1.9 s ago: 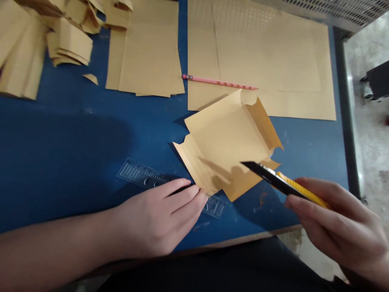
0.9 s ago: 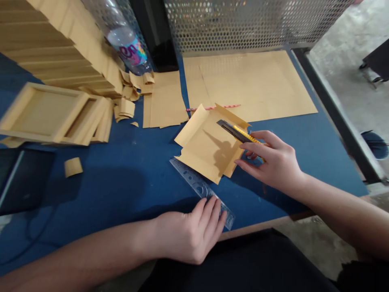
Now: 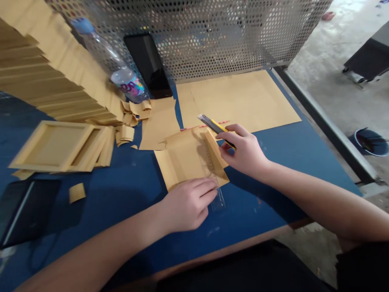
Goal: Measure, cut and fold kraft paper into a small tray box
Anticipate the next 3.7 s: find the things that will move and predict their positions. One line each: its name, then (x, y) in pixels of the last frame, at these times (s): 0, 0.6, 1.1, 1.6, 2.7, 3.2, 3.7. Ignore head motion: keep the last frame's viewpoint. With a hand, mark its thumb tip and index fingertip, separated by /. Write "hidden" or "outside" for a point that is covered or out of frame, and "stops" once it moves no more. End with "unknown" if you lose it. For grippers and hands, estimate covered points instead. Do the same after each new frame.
yellow and black utility knife: (219, 131) (267, 196) (252, 196) (246, 195) (244, 194) (243, 202) (246, 214)
left hand: (210, 197)/(219, 192) (222, 191)/(224, 180) (221, 191)/(222, 179) (220, 190)/(222, 179) (220, 189)/(221, 178) (221, 191)/(222, 178) (221, 192)/(222, 178)
right hand: (226, 146)/(216, 140) (254, 195)/(254, 196) (249, 190)/(257, 206) (252, 196)/(250, 208) (251, 193)/(248, 202) (246, 203)/(253, 214) (248, 214)/(262, 229)

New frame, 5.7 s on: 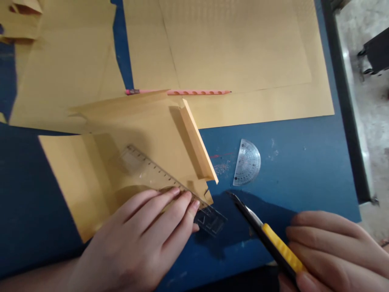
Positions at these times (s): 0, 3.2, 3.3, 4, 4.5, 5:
yellow and black utility knife: (280, 250) hidden (258, 235) (255, 231) stops
clear plastic ruler: (171, 191) (166, 193) stops
left hand: (188, 220)/(198, 205) (170, 234)/(198, 215) (171, 234)/(197, 213) (173, 236)/(197, 215) (177, 238)/(198, 214) (185, 234)/(201, 211)

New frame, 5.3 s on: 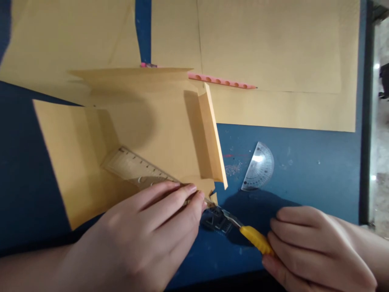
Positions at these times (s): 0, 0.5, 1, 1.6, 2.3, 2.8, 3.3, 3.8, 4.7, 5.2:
kraft paper tray box: (134, 140) (134, 140) (134, 140) (134, 140) (134, 140) (134, 140) (134, 140) (169, 153) (175, 146) (174, 171)
yellow and black utility knife: (258, 242) (273, 252) (307, 266) outside outside outside (365, 244) (315, 130) (355, 129) (355, 129)
clear plastic ruler: (167, 188) (170, 190) (178, 199) (186, 214) (186, 214) (186, 214) (186, 214) (186, 214) (171, 217) (292, 107)
left hand: (185, 235)/(201, 213) (188, 232)/(202, 213) (206, 227)/(218, 211) (215, 212)/(228, 203) (218, 193)/(221, 195) unknown
right hand: (262, 248)/(265, 269) (280, 249)/(287, 276) unknown

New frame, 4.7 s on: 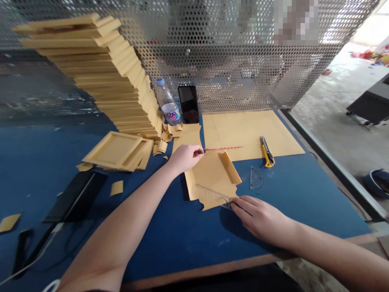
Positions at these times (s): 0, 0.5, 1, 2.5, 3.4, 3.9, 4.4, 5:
kraft paper tray box: (211, 177) (213, 188) hidden (213, 199) (209, 192) (209, 192) (208, 191) (209, 188)
clear plastic ruler: (219, 197) (249, 150) (240, 147) (245, 151) stops
left hand: (205, 157)/(203, 151) (209, 166)/(208, 159) unknown
right hand: (240, 214)/(229, 210) (267, 161)/(260, 153) (239, 159)/(233, 158) (224, 170)/(217, 173) (216, 215)/(215, 216) (216, 212)/(214, 211) (212, 213)/(212, 216) (212, 210)/(214, 217)

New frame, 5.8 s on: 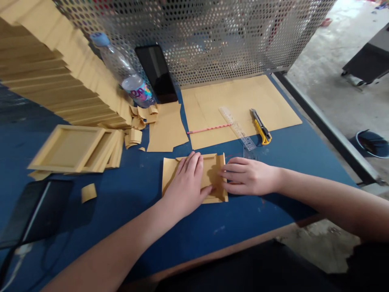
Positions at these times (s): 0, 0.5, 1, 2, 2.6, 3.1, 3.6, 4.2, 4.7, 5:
left hand: (211, 183)/(206, 156) (216, 188)/(205, 156) (215, 187)/(203, 157) (218, 187)/(204, 156) (216, 187)/(204, 156) stops
right hand: (228, 188)/(224, 186) (226, 189)/(224, 186) (222, 190)/(220, 186) (222, 190)/(217, 185) (220, 188)/(216, 183) (218, 188)/(216, 182) (217, 180)/(213, 177) (214, 160)/(213, 158) (221, 188)/(208, 167) (220, 198)/(209, 173)

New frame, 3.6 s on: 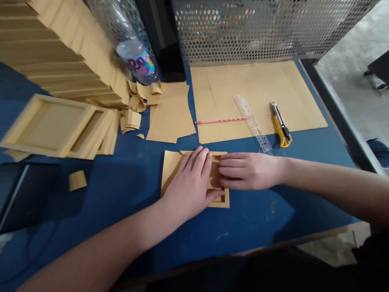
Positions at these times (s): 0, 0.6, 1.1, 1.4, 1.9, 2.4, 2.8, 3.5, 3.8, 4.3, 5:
kraft paper tray box: (197, 179) (197, 178) (198, 178) (198, 178) (198, 178) (203, 189) (219, 197) (217, 191) (219, 192) (217, 197) (217, 198)
left hand: (224, 188)/(212, 154) (224, 188)/(211, 155) (222, 187)/(211, 154) (222, 186)/(212, 153) (218, 183)/(212, 154) (203, 176)/(206, 164) (201, 168)/(207, 155) (193, 166)/(195, 160) (196, 176)/(187, 175) (186, 209)/(206, 171) (216, 178)/(221, 171)
right hand: (227, 183)/(221, 179) (224, 159)/(223, 156) (229, 191)/(217, 167) (227, 201)/(217, 173) (229, 208)/(224, 200) (241, 194)/(239, 197) (254, 170)/(243, 175) (241, 155)/(233, 162) (234, 151)/(228, 155) (231, 171)/(232, 166) (232, 166)/(232, 163)

